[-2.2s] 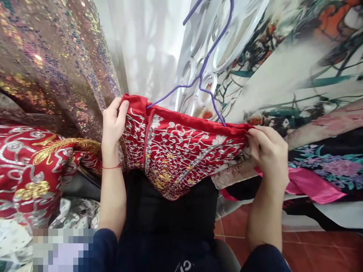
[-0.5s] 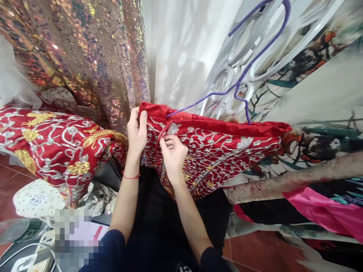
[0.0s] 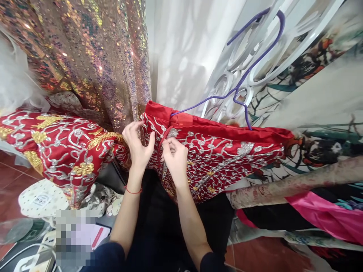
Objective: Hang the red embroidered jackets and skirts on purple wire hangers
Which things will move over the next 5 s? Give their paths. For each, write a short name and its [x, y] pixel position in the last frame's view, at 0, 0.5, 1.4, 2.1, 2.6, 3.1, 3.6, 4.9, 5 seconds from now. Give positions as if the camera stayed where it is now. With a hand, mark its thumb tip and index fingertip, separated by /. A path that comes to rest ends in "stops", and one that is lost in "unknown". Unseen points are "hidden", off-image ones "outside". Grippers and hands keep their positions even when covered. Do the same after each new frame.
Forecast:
red embroidered skirt: [204, 157] [206, 159] [206, 157] [206, 159] [205, 155] [205, 156] [207, 156] [217, 156] [218, 158]
left hand: [154, 133]/[145, 125] [162, 142]/[161, 147] [164, 130]/[166, 116] [163, 139]/[166, 141] [159, 160]/[162, 165] [162, 167]/[164, 168] [160, 159]/[165, 154] [164, 147]/[158, 151] [167, 147]/[160, 151]
right hand: [164, 141]/[162, 148] [161, 141]/[160, 149] [167, 134]/[163, 138] [158, 141]/[158, 143] [173, 158]/[164, 162] [163, 160]/[164, 160] [169, 159]/[168, 155] [176, 141]/[170, 132] [178, 149]/[170, 144]

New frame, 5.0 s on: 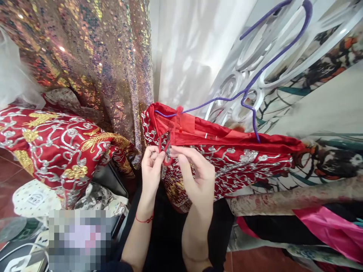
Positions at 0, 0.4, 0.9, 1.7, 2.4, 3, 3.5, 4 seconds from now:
red embroidered skirt: [222, 165] [214, 163] [217, 165] [213, 165] [212, 163] [220, 164] [199, 164] [199, 165]
left hand: [167, 151]/[160, 154] [167, 153]/[161, 156] [166, 155]/[162, 157] [163, 155]/[161, 156] [165, 152]/[162, 146] [161, 122]/[162, 125] [153, 119]/[157, 118] [146, 127]/[156, 125]
right hand: [179, 154]/[170, 148] [169, 155]/[171, 152] [167, 156]/[170, 171] [160, 157]/[156, 155] [165, 150]/[160, 144] [189, 130]/[187, 131] [206, 132]/[210, 137] [204, 133]/[203, 138]

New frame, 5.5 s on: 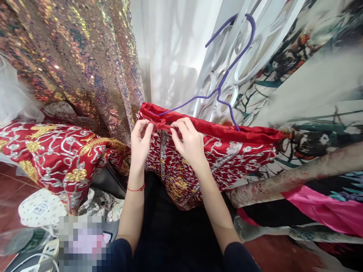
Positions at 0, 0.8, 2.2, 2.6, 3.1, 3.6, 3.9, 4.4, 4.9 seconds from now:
red embroidered skirt: [211, 159] [190, 163] [193, 157] [194, 156] [193, 159] [196, 163] [219, 163] stops
red and gold embroidered jacket: [60, 159] [60, 159] [60, 159] [60, 159] [60, 159] [60, 159] [60, 159] [19, 171] [88, 166]
left hand: [154, 123]/[152, 126] [141, 110]/[142, 110] [154, 110]/[154, 109] [150, 117]/[151, 114] [151, 119]/[151, 116] [161, 153]/[152, 135] [154, 177]/[153, 162] [131, 178]/[137, 179] [40, 204]/[61, 184]
right hand: [174, 128]/[170, 128] [196, 130]/[189, 126] [263, 135]/[255, 134] [259, 132]/[250, 130] [260, 136]/[253, 132] [238, 145]/[258, 131] [138, 166]/[127, 156] [19, 162]/[18, 145] unknown

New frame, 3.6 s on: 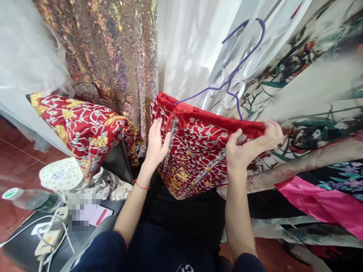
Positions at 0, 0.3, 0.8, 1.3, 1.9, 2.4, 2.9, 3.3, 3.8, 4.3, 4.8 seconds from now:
red and gold embroidered jacket: [85, 130] [85, 130] [53, 131] [110, 133] [135, 188] [133, 187] [137, 174] [139, 117] [139, 130] [156, 151] [162, 156]
left hand: [169, 134]/[163, 118] [160, 156]/[160, 143] [141, 153]/[144, 157] [77, 150]/[90, 142] [92, 182]/[101, 174] [83, 190]/[93, 169] [132, 166]/[134, 163] [136, 129]/[136, 129] [126, 106]/[127, 110] [163, 104]/[152, 96] [198, 85]/[186, 99]
right hand: [239, 132]/[258, 119] [150, 140]/[142, 129] [66, 116]/[63, 104] [21, 95]/[67, 85] [147, 130]/[155, 142] [157, 152]/[157, 144] [136, 110]/[132, 109] [176, 63]/[169, 61] [185, 59]/[183, 64] [189, 93]/[189, 90] [241, 91]/[228, 93]

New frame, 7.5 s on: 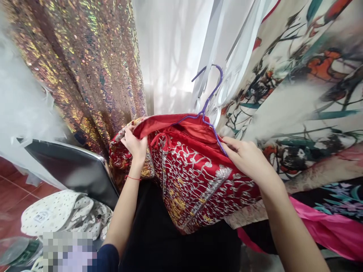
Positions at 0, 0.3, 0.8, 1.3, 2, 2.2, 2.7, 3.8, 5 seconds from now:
red embroidered skirt: [196, 180] [195, 178] [194, 179] [194, 179] [197, 180] [196, 184] [204, 185] [211, 186] [180, 148]
red and gold embroidered jacket: [133, 144] [128, 135] [129, 159] [137, 171] [138, 160] [142, 164] [231, 146] [175, 150] [193, 162]
left hand: [144, 133]/[135, 127] [137, 117]/[134, 108] [127, 130]/[125, 134] [144, 158]/[141, 159] [136, 122]/[136, 131] [143, 127]/[141, 135] [178, 135]/[172, 136] [217, 163]/[220, 148] [192, 177]/[191, 173]
right hand: [221, 143]/[216, 147] [223, 143]/[218, 144] [226, 143]/[222, 148] [226, 143]/[221, 147] [235, 140]/[233, 142] [244, 149]/[240, 149] outside/[350, 172] [256, 187]/[254, 204] [255, 151]/[240, 158]

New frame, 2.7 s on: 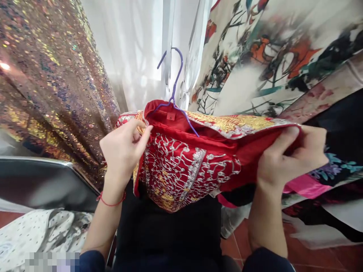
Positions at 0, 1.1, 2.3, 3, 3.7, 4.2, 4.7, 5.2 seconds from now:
red embroidered skirt: [181, 168] [190, 168] [155, 138] stops
red and gold embroidered jacket: [199, 128] [152, 141] [172, 151] [170, 147] [167, 155] [159, 150] [163, 149] [164, 151]
left hand: [150, 126]/[145, 128] [192, 147]/[194, 133] [173, 164]/[172, 161] [167, 150]/[163, 150] [159, 161]/[160, 160] [173, 191]/[170, 191] [156, 171]/[156, 171] [161, 183]/[156, 186]
right hand: [291, 130]/[276, 133] [223, 160]/[223, 173] [219, 130]/[210, 138] [216, 142]/[220, 143] [203, 130]/[209, 133] [203, 130]/[206, 132] [205, 132]/[209, 136] [181, 149]/[184, 143]

